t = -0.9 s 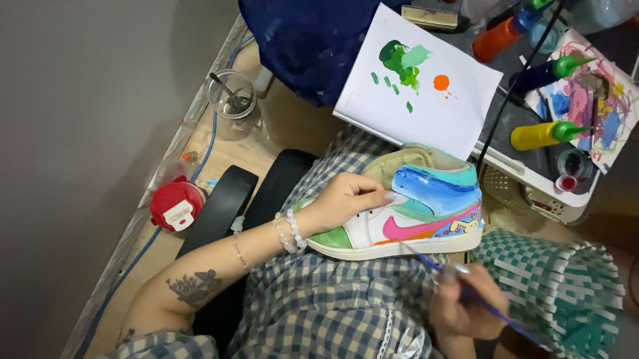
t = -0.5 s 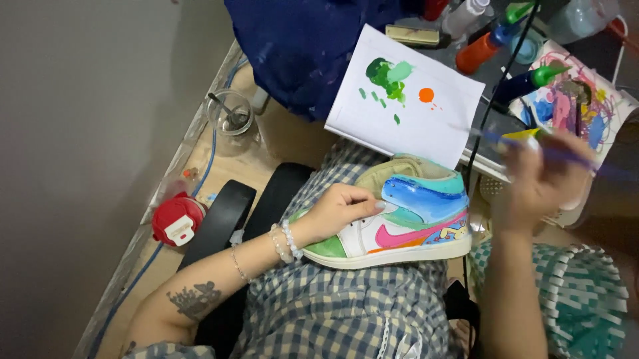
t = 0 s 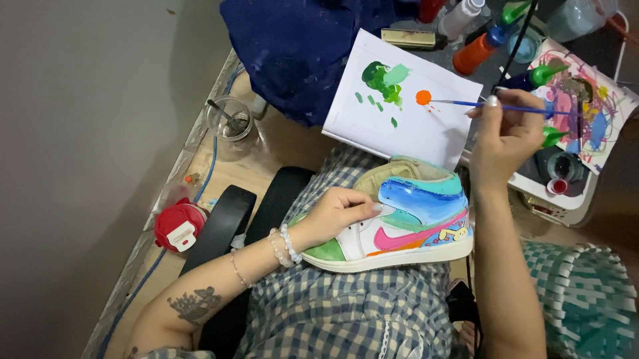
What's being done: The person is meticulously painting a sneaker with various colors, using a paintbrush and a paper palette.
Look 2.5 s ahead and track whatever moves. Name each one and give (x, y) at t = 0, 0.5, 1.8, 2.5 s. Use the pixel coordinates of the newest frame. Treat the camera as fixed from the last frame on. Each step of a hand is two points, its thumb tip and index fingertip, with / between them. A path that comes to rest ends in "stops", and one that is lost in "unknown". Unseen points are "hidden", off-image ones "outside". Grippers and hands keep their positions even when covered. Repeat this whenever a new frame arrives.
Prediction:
thin blue paintbrush: (504, 108) (551, 257) (468, 300) (461, 300)
left hand: (380, 209)/(371, 224) (379, 210)/(355, 224) stops
right hand: (492, 98)/(501, 96) (533, 235)/(544, 235) (443, 281)/(457, 283) (438, 282)/(451, 280)

